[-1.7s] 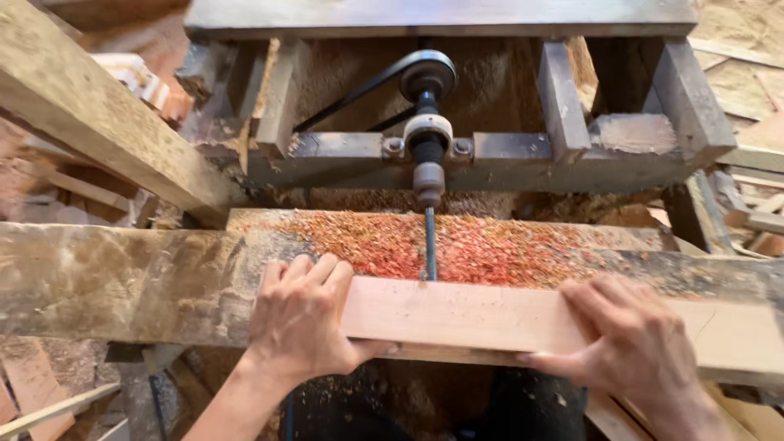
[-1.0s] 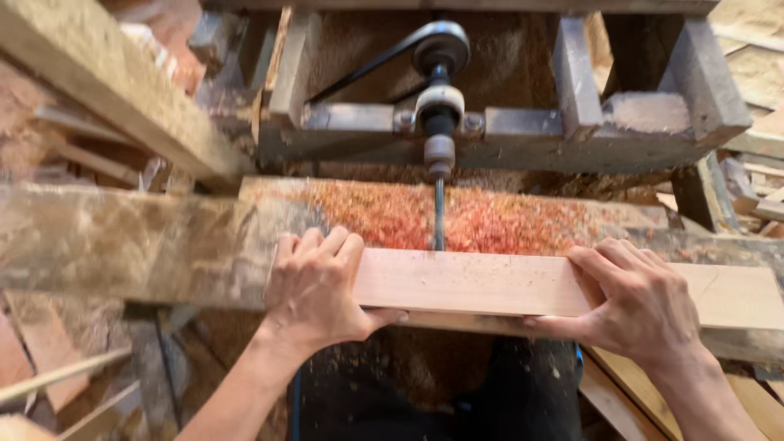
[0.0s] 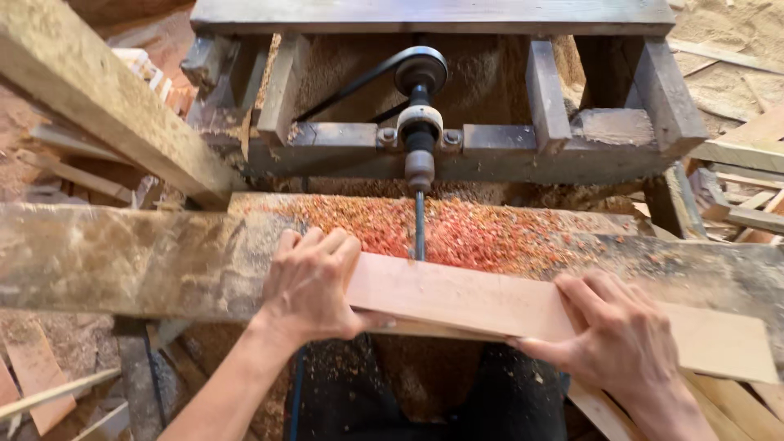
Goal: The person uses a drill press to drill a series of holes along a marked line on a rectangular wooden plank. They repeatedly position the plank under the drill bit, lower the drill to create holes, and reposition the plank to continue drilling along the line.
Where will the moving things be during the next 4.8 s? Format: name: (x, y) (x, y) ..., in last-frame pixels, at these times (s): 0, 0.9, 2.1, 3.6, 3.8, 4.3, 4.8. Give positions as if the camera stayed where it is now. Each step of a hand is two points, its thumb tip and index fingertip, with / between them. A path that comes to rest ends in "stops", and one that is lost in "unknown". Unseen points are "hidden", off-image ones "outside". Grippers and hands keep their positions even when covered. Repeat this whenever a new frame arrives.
rectangular light wooden plank: (514, 306) (508, 310) (495, 306) (478, 300) (476, 295) (475, 293) (462, 301)
left hand: (396, 320)/(343, 268) (405, 335)/(348, 273) (387, 322)/(335, 264) (383, 310)/(326, 262) (384, 314)/(330, 264) (373, 302)/(324, 266) (363, 319)/(311, 266)
right hand: (516, 338)/(560, 287) (528, 345)/(565, 291) (514, 344)/(553, 296) (493, 338)/(537, 285) (496, 333)/(540, 288) (498, 335)/(539, 287) (481, 337)/(520, 282)

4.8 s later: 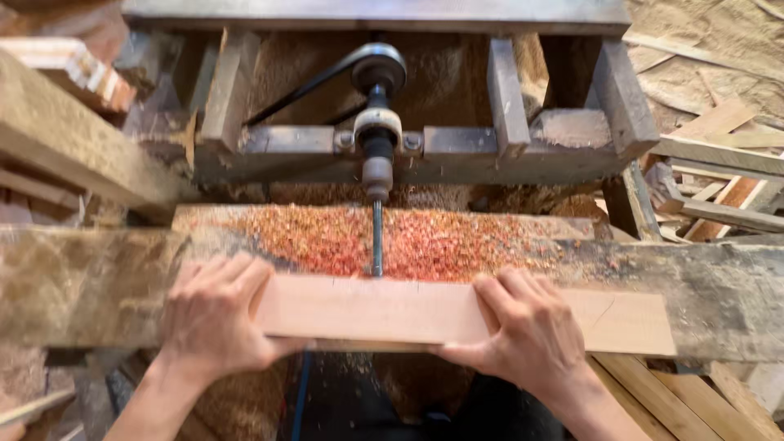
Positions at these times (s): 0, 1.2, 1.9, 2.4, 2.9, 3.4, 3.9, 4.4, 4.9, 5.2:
rectangular light wooden plank: (423, 312) (447, 318) (454, 306) (463, 311) (466, 305) (472, 303) (461, 289) (399, 300) (470, 297) (467, 289)
left hand: (319, 337)/(263, 283) (324, 326)/(278, 271) (351, 349)/(294, 299) (350, 347)/(294, 294) (352, 337)/(297, 289) (354, 336)/(304, 284) (371, 334)/(302, 301) (292, 345)/(237, 298) (361, 339)/(303, 294) (372, 337)/(308, 294)
right hand: (443, 347)/(481, 289) (454, 355)/(495, 287) (486, 339)/(520, 276) (486, 341)/(521, 293) (476, 339)/(514, 281) (490, 340)/(518, 270) (498, 316)/(523, 250) (417, 337)/(453, 261) (487, 334)/(519, 263) (486, 327)/(518, 257)

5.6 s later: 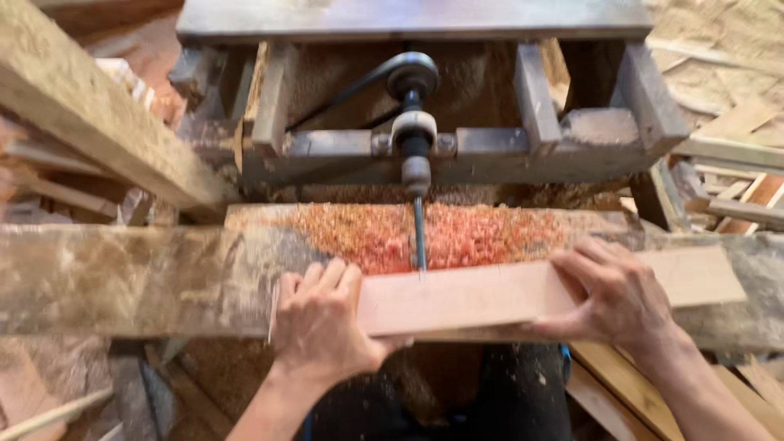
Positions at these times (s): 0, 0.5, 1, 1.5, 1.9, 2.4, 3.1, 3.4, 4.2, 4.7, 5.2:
rectangular light wooden plank: (505, 295) (506, 318) (520, 334) (505, 298) (503, 279) (491, 290) (505, 286) (465, 289) (462, 293) (499, 288) (431, 293)
left hand: (406, 328)/(352, 283) (404, 345)/(353, 303) (395, 346)/(352, 310) (401, 340)/(353, 289) (408, 333)/(352, 290) (397, 329)/(338, 284) (399, 319)/(349, 281) (379, 330)/(326, 282) (367, 329)/(311, 288) (409, 323)/(341, 296) (349, 334)/(288, 290)
right hand: (521, 321)/(552, 257) (530, 347)/(562, 285) (536, 347)/(583, 312) (525, 336)/(551, 263) (523, 312)/(547, 244) (509, 323)/(533, 256) (522, 314)/(556, 250) (484, 323)/(519, 262) (474, 332)/(512, 264) (513, 320)/(542, 262) (455, 327)/(494, 265)

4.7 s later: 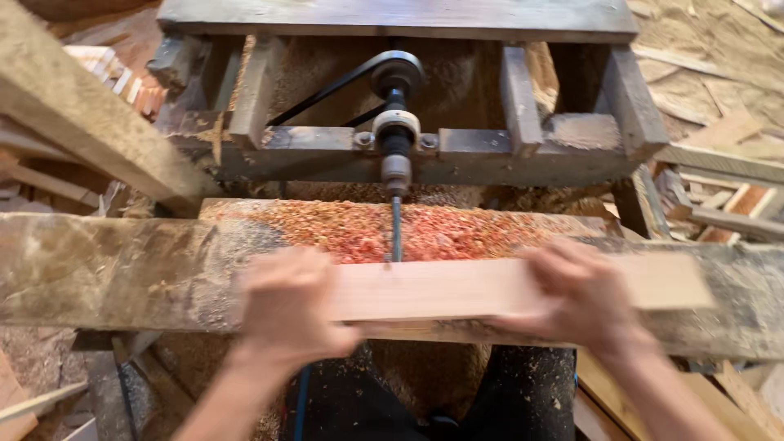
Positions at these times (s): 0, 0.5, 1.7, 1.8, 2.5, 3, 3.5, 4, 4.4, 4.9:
rectangular light wooden plank: (475, 289) (406, 292) (427, 313) (426, 306) (439, 325) (417, 314) (296, 310) (243, 310) (239, 310) (228, 311)
left hand: (382, 321)/(316, 292) (321, 331)/(262, 284) (313, 353)/(280, 285) (325, 329)/(276, 285) (309, 330)/(286, 320) (313, 332)/(275, 309) (220, 335)/(160, 293) (324, 335)/(289, 292) (304, 337)/(291, 278) (295, 351)/(261, 282)
right hand: (488, 322)/(520, 264) (430, 327)/(472, 266) (451, 346)/(490, 283) (456, 331)/(499, 291) (472, 335)/(498, 329) (484, 327)/(509, 307) (513, 326)/(544, 289) (458, 351)/(496, 311) (433, 346)/(473, 308) (419, 354)/(457, 287)

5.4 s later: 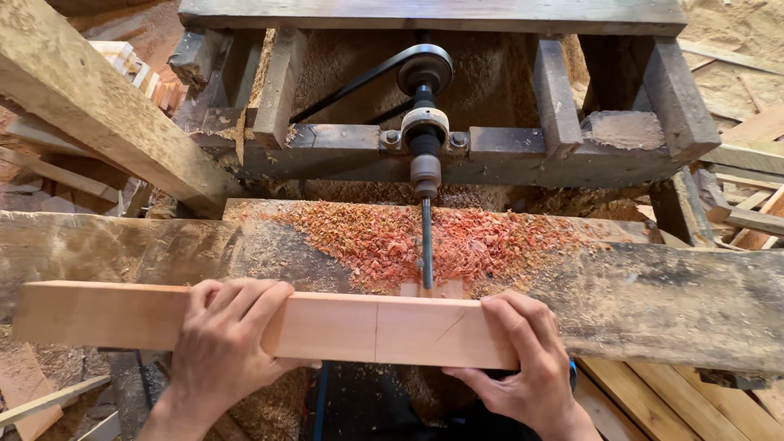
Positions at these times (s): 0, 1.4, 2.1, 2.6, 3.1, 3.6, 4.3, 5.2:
rectangular light wooden plank: (265, 322) (259, 306) (265, 302) (255, 328) (273, 335) (309, 332) (310, 319) (311, 293)
left hand: (318, 359)/(284, 289) (334, 350)/(294, 275) (332, 344)/(296, 270) (317, 345)/(286, 300) (327, 359)/(297, 309) (363, 371)/(334, 299) (370, 357)/(334, 289) (376, 332)/(337, 271)
right hand: (451, 364)/(491, 298) (503, 271)/(491, 252) (503, 255)/(489, 252) (511, 341)/(505, 316) (539, 379)/(530, 326) (594, 376)/(565, 326) (593, 303)/(553, 292) (575, 267)/(545, 260)

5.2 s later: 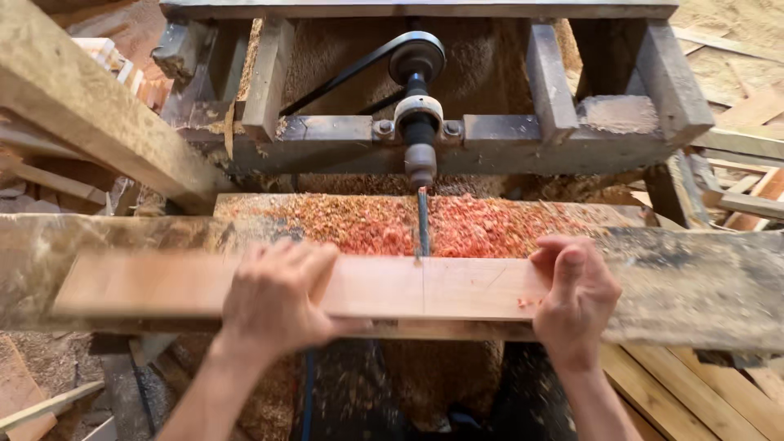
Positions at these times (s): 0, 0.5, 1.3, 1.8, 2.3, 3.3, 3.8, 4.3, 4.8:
rectangular light wooden plank: (306, 287) (304, 290) (289, 325) (286, 307) (286, 308) (287, 291) (291, 292) (272, 324) (274, 307)
left hand: (374, 324)/(332, 265) (380, 326)/(333, 263) (349, 338)/(322, 304) (356, 349)/(319, 281) (352, 346)/(317, 279) (363, 339)/(321, 274) (355, 338)/(320, 270) (336, 336)/(307, 299) (338, 345)/(306, 278)
right hand: (573, 251)/(542, 247) (575, 253)/(539, 251) (565, 390)/(551, 318) (583, 312)/(559, 278) (578, 285)/(540, 268) (567, 253)/(527, 250) (553, 266)/(523, 256) (562, 394)/(542, 317) (562, 318)/(532, 280)

